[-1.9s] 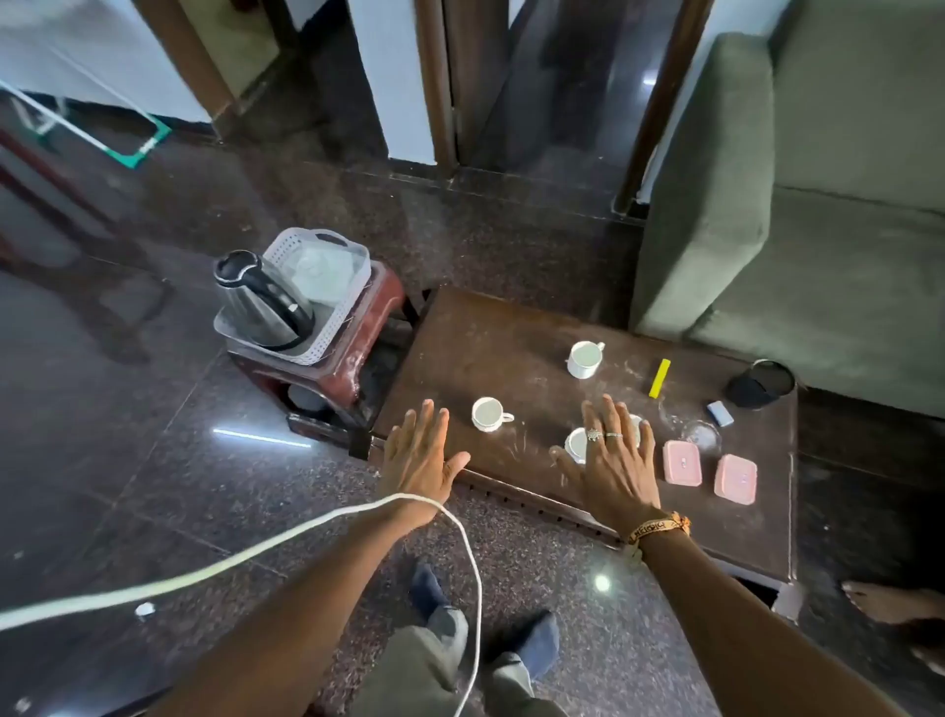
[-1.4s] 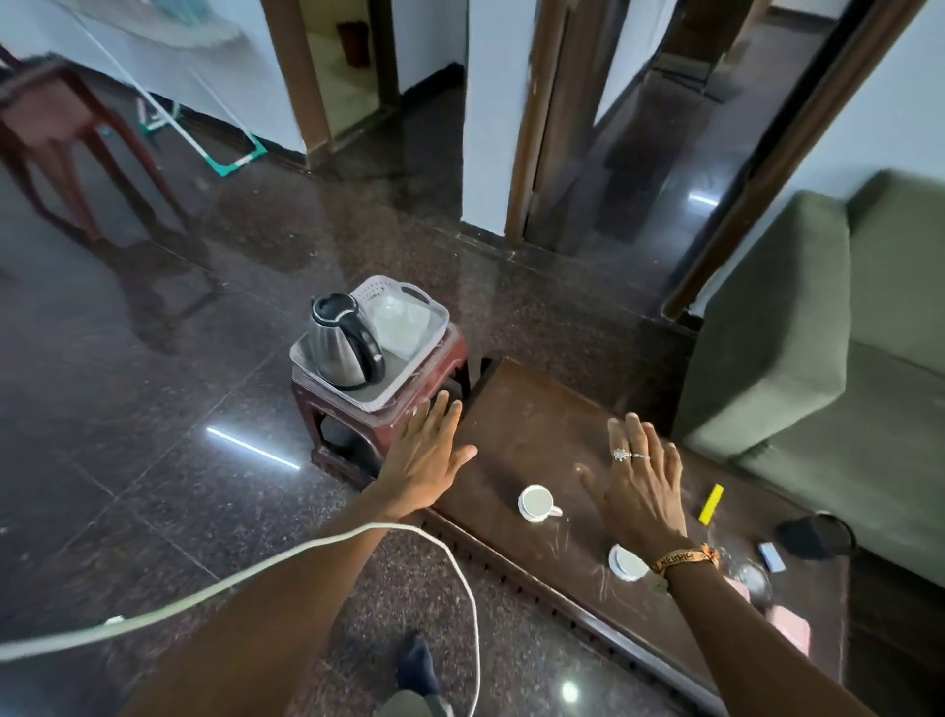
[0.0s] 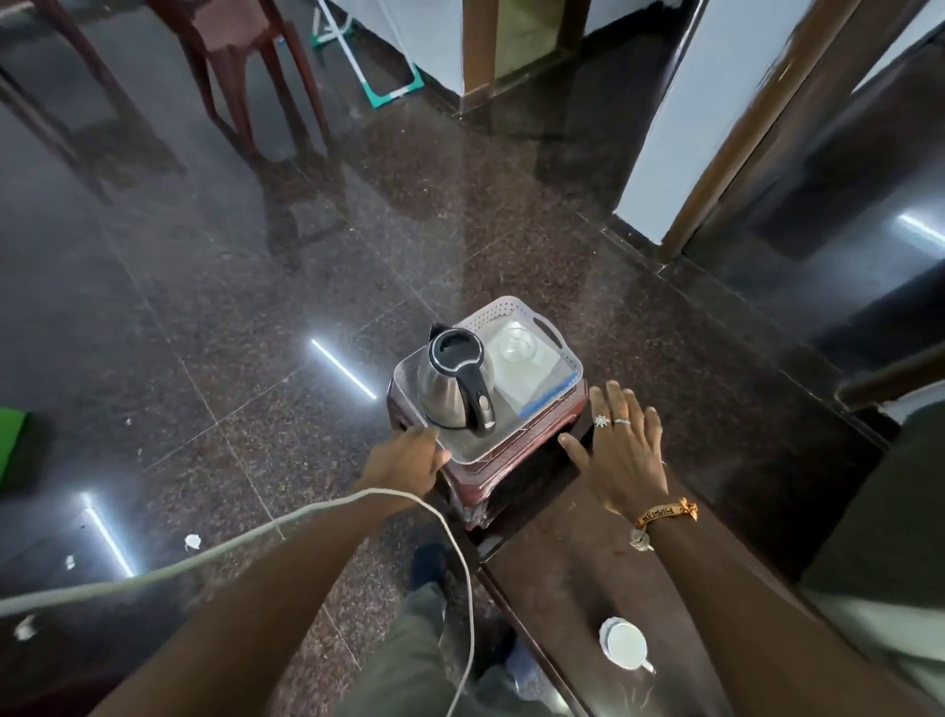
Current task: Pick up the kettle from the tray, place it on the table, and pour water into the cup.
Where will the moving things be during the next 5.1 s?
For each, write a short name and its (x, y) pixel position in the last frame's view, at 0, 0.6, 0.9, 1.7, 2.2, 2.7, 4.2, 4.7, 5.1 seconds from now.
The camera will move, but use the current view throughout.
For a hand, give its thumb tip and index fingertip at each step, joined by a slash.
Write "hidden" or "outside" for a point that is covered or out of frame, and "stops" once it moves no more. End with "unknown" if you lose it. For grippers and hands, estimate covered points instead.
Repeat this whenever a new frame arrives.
clear drinking glass: (515, 349) (515, 349) (515, 349) (516, 346) (517, 356) (562, 373) outside outside outside
left hand: (444, 450)/(435, 438) (484, 338)/(485, 314) (500, 325)/(505, 306) (500, 335)/(499, 323) (504, 344)/(505, 330) (531, 378)/(549, 345) outside outside outside
right hand: (566, 433)/(600, 391) (546, 368)/(582, 332) (543, 352)/(575, 317) (508, 367)/(525, 315) (511, 369)/(517, 331) (553, 388)/(579, 330) outside outside outside

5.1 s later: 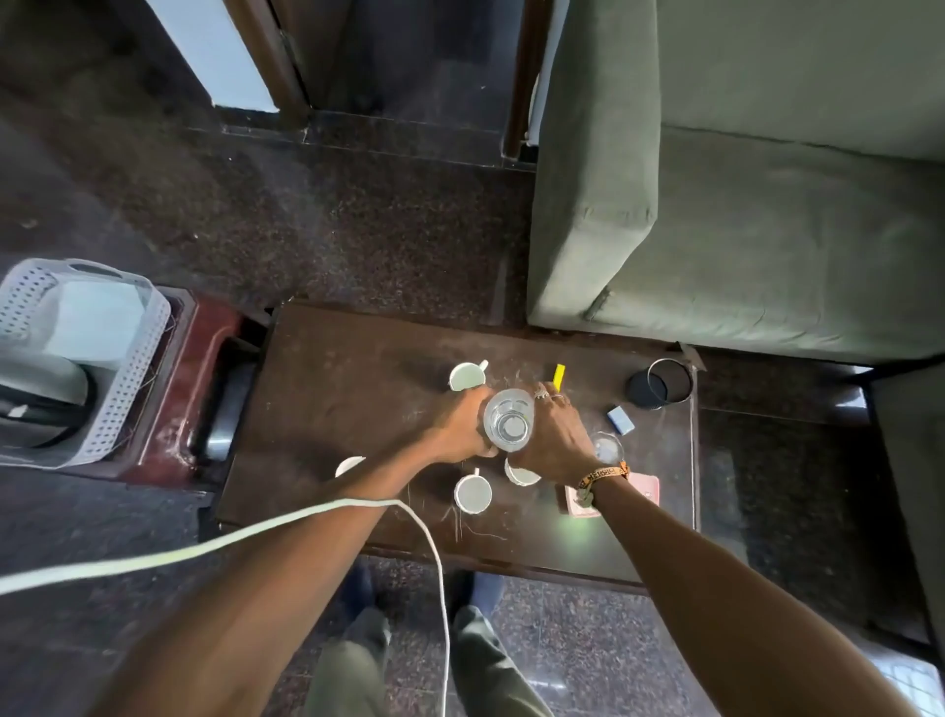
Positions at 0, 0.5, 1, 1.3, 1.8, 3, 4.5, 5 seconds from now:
clear drinking glass: (509, 420) (524, 379) stops
steel electric kettle with black handle: (37, 399) (37, 399) (37, 399) (37, 399) (37, 399) (37, 399) (34, 386) (63, 388)
left hand: (497, 458)/(496, 407) (514, 396)/(512, 357) (507, 396)/(507, 357) (508, 399)/(508, 358) (462, 363)/(467, 323) outside outside outside
right hand: (502, 459)/(524, 389) (520, 406)/(532, 355) (515, 402)/(528, 357) (516, 405)/(529, 363) (508, 366)/(552, 314) outside outside outside

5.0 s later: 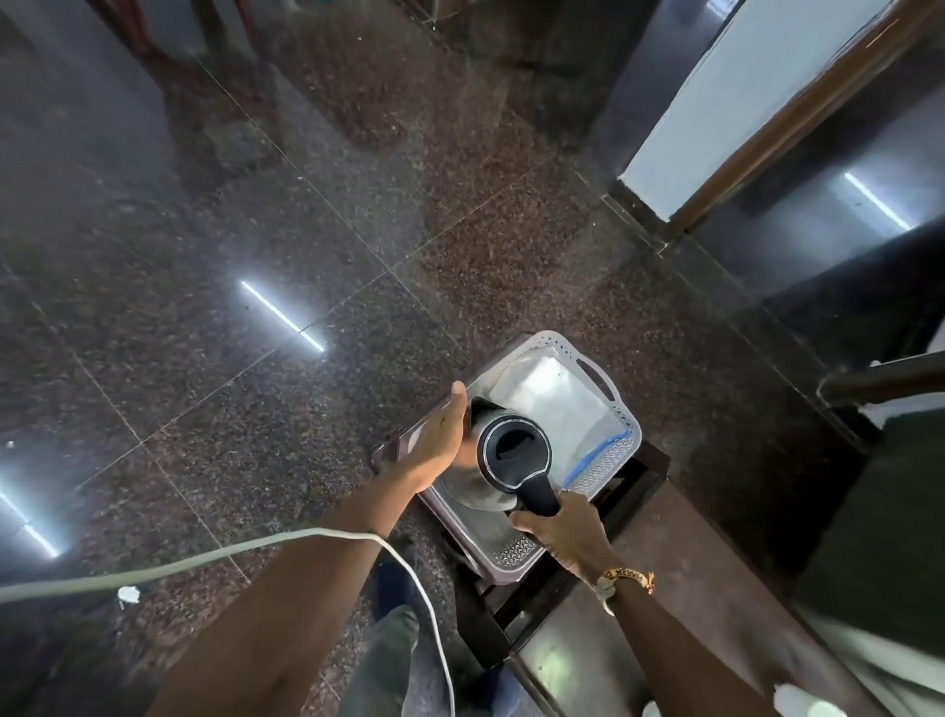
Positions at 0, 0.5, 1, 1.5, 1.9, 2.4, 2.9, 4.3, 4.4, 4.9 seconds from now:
steel electric kettle with black handle: (502, 458) (504, 463) (549, 504) (652, 615) outside outside outside outside outside outside
left hand: (459, 379)/(469, 397) (473, 385)/(502, 412) (562, 456)/(597, 514) (752, 636)/(744, 631) outside outside outside outside outside outside
right hand: (512, 522)/(531, 530) (527, 529)/(547, 540) (625, 651)/(636, 651) outside outside outside outside outside outside outside

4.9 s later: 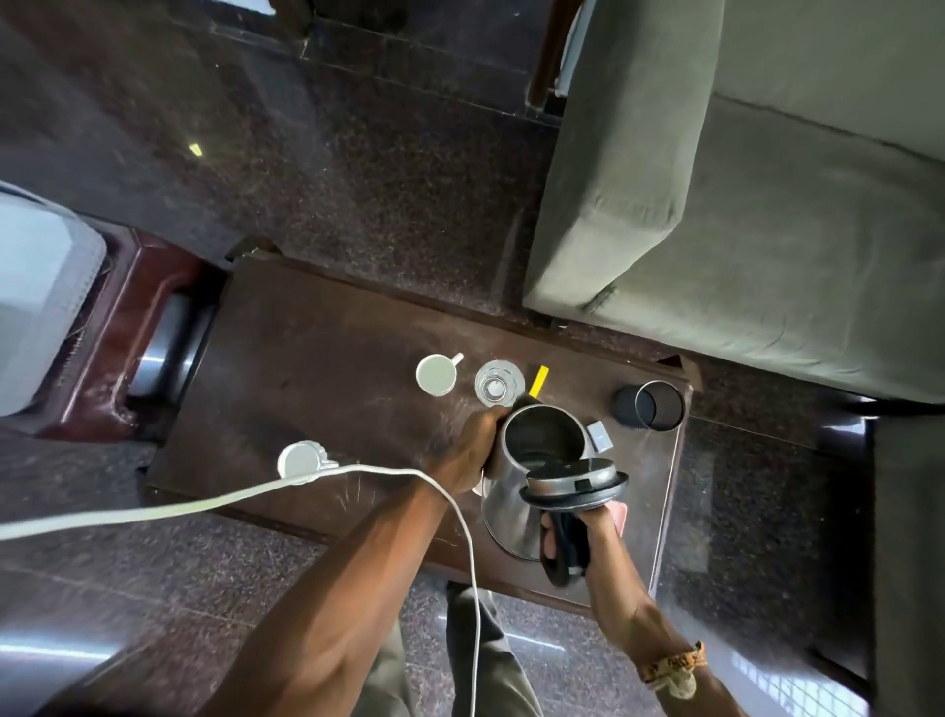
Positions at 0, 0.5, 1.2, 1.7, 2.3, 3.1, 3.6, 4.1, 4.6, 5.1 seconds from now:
left hand: (520, 414)/(539, 422) (508, 414)/(524, 431) (517, 406)/(528, 428) (517, 412)/(530, 431) (513, 418)/(527, 433) (513, 426)/(528, 441) (512, 426)/(529, 440) (513, 423)/(528, 437) (515, 423)/(528, 436) (512, 402)/(525, 421)
right hand: (563, 491)/(546, 531) (555, 455)/(536, 495) (551, 417)/(531, 472) (549, 411)/(530, 466) (546, 406)/(528, 465) (552, 402)/(531, 461) (548, 398)/(533, 459) (552, 399)/(534, 459) (554, 402)/(532, 464) (557, 411)/(528, 467)

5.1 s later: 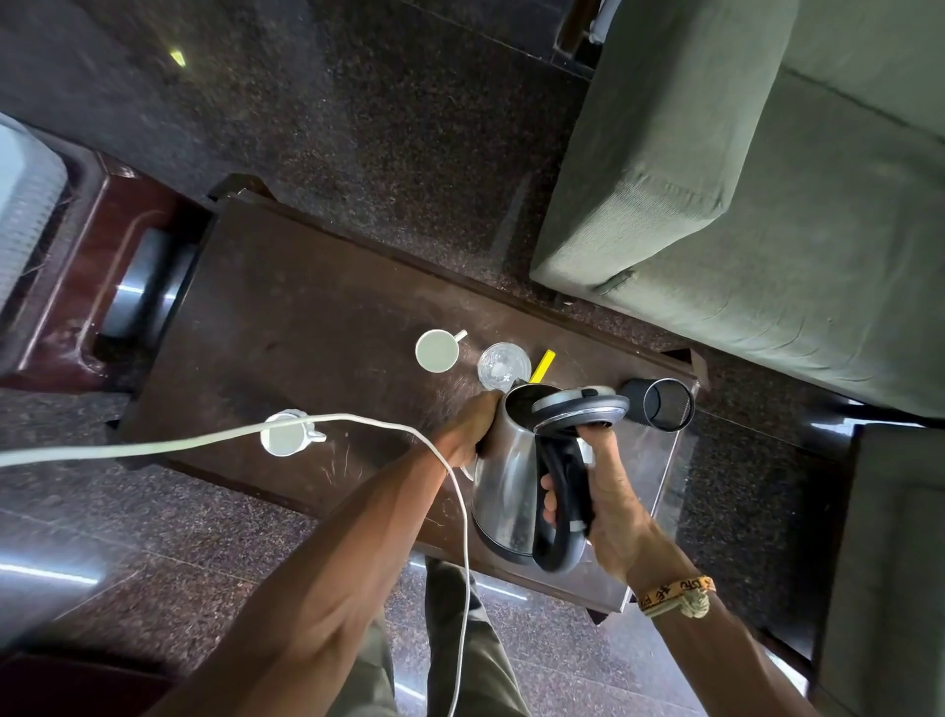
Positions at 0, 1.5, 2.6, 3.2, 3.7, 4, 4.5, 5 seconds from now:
steel electric kettle with black handle: (527, 472) (476, 494) outside outside outside outside outside outside
left hand: (518, 392)/(528, 413) (450, 411)/(472, 419) outside outside outside outside outside outside
right hand: (579, 424)/(535, 473) (503, 525)/(469, 610) outside outside outside outside outside outside

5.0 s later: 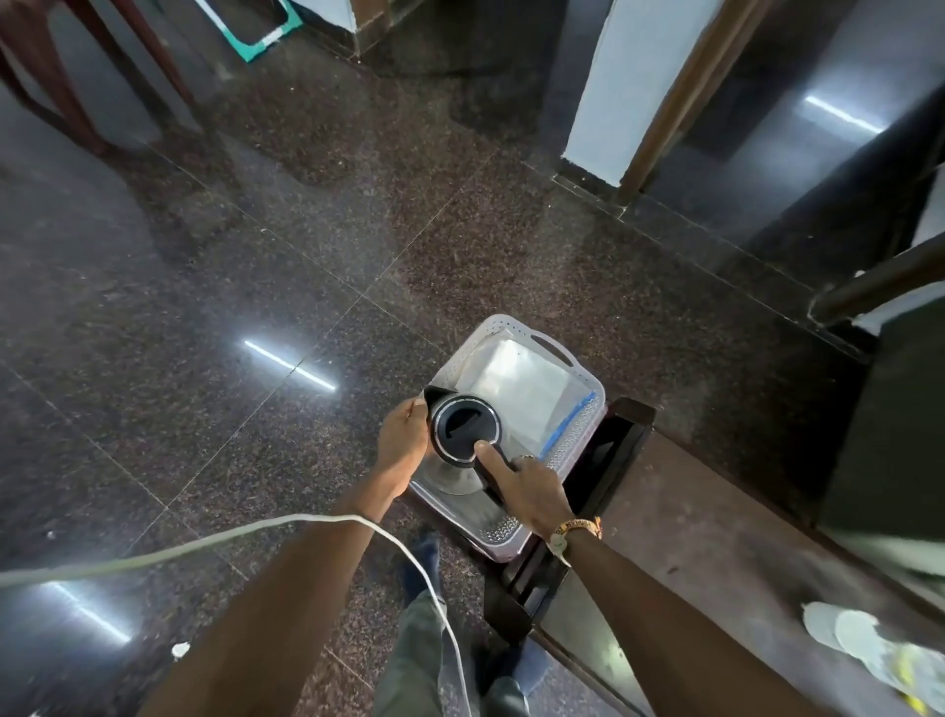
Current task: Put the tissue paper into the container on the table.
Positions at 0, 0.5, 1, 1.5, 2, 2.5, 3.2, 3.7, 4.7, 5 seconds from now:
left hand: (423, 401)/(441, 411) (614, 459)/(602, 423) (944, 614)/(918, 531) outside (920, 682)/outside (796, 517)/(797, 461) (582, 417)/(572, 389) (524, 377)/(507, 359) (509, 365)/(499, 342) (514, 369)/(499, 349)
right hand: (479, 443)/(510, 493) (659, 507)/(699, 458) outside outside outside (896, 555)/(914, 538) (637, 446)/(656, 431) (567, 397)/(581, 393) (575, 397)/(563, 390) (575, 394)/(584, 388)

